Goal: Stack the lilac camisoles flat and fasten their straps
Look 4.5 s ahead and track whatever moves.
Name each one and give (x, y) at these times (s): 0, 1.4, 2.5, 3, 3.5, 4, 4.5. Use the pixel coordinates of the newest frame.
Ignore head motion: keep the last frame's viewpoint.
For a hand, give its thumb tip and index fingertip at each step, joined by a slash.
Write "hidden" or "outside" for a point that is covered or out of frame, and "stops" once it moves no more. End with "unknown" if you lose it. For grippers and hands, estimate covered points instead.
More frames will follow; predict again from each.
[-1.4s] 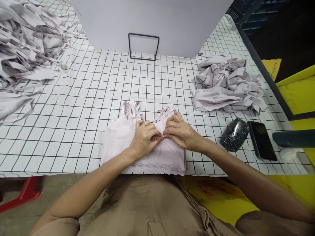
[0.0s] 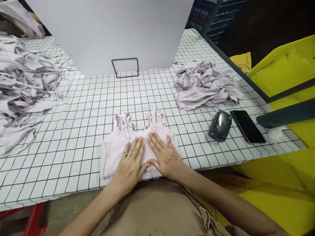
lilac camisole with scalloped hem: (196, 98) (196, 98) (183, 89) (150, 65) (144, 75) (151, 89) (170, 174)
left hand: (145, 160)/(145, 141) (157, 136)/(155, 135) (181, 60)/(174, 61) (104, 60)/(98, 53) unknown
right hand: (149, 156)/(149, 136) (164, 137)/(166, 141) (175, 6)/(180, 30) outside/(174, 18) unknown

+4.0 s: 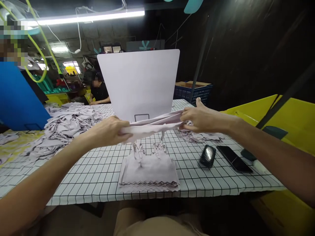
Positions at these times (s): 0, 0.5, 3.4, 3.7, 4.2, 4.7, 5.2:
lilac camisole with scalloped hem: (154, 125) (157, 149) (135, 104) (138, 118) (136, 118) (134, 109) (142, 110)
left hand: (133, 135)/(126, 136) (123, 164)/(124, 160) (109, 92)/(107, 100) (131, 93)/(130, 98) (129, 108)/(127, 111) (110, 101)/(111, 105) (118, 101)/(119, 104)
right hand: (176, 124)/(185, 125) (192, 125)/(189, 128) unknown

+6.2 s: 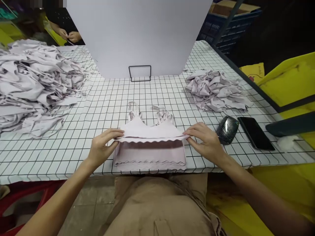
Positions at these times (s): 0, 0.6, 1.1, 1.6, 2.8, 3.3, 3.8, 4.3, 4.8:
lilac camisole with scalloped hem: (152, 132) (152, 144) (152, 145) (143, 138) (150, 144) (146, 142) (145, 145) stops
left hand: (119, 138)/(125, 137) (141, 155)/(140, 138) (120, 116)/(123, 114) (124, 108)/(127, 112) (139, 137)/(136, 135) (138, 136)/(137, 138) stops
right hand: (186, 135)/(182, 137) (165, 166)/(166, 141) (133, 102)/(130, 102) (128, 105)/(126, 109) (138, 127)/(140, 130) (138, 123)/(140, 125) (135, 133)/(137, 135) (135, 133)/(137, 135) (135, 131)/(138, 137)

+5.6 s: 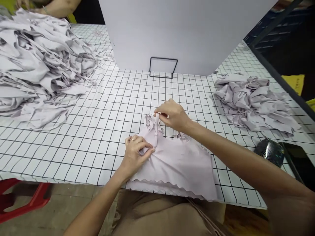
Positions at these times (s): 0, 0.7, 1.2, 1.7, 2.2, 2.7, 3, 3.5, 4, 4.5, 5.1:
lilac camisole with scalloped hem: (172, 164) (176, 169) (176, 164) (183, 164) (175, 167) (177, 167) (177, 167) (173, 166) (202, 182) (207, 188) (233, 210)
left hand: (153, 148)/(153, 150) (162, 127)/(155, 127) (146, 117)/(148, 121) (157, 116)/(151, 119) (154, 152)/(158, 133) (142, 153)/(144, 136) (146, 157)/(153, 141) (185, 128)/(184, 126) (212, 126)/(203, 119) (214, 121)/(205, 129) (227, 95)/(224, 106)
right hand: (158, 113)/(154, 117) (161, 118)/(155, 117) (159, 190)/(148, 160) (159, 187)/(148, 160) (175, 177)/(171, 157) (174, 187)/(174, 158) (193, 144)/(182, 136) (179, 110)/(186, 112) (221, 116)/(218, 115) (216, 124)/(203, 117) (228, 107)/(214, 105)

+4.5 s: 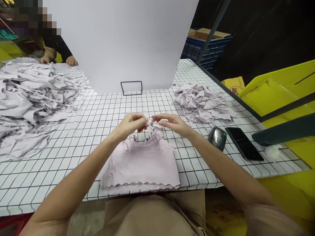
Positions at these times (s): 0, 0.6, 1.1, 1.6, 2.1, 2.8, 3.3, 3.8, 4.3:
left hand: (151, 120)/(148, 127) (148, 104)/(152, 110) (152, 123)/(152, 124) (165, 131)/(168, 134) (164, 134)/(163, 139) (165, 136)/(164, 140) (158, 136)/(162, 137) (167, 145)/(171, 149) (161, 142)/(167, 143)
right hand: (157, 122)/(152, 120) (150, 110)/(147, 111) (157, 104)/(156, 106) (173, 99)/(175, 101) (169, 133)/(157, 128) (165, 140)/(166, 140) (177, 134)/(181, 138) (165, 160)/(163, 159) (160, 155)/(162, 154)

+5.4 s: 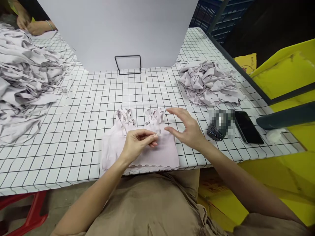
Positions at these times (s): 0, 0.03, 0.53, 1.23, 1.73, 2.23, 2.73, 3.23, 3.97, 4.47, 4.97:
left hand: (160, 136)/(158, 135) (160, 135)/(158, 135) (155, 140)/(153, 135) (154, 137)/(150, 141) (154, 137)/(150, 142) (153, 138)/(150, 142) (153, 139)/(150, 135) (150, 140)/(150, 131) (136, 157)/(129, 136) (106, 144)/(100, 136) (115, 152)/(108, 136)
right hand: (164, 127)/(165, 117) (163, 129)/(161, 119) (160, 129)/(160, 130) (150, 136)/(151, 139) (150, 137)/(152, 140) (154, 137)/(156, 144) (147, 106)/(154, 113) (150, 104)/(150, 107) (152, 160)/(159, 135) (163, 154)/(166, 138) (188, 124)/(185, 115)

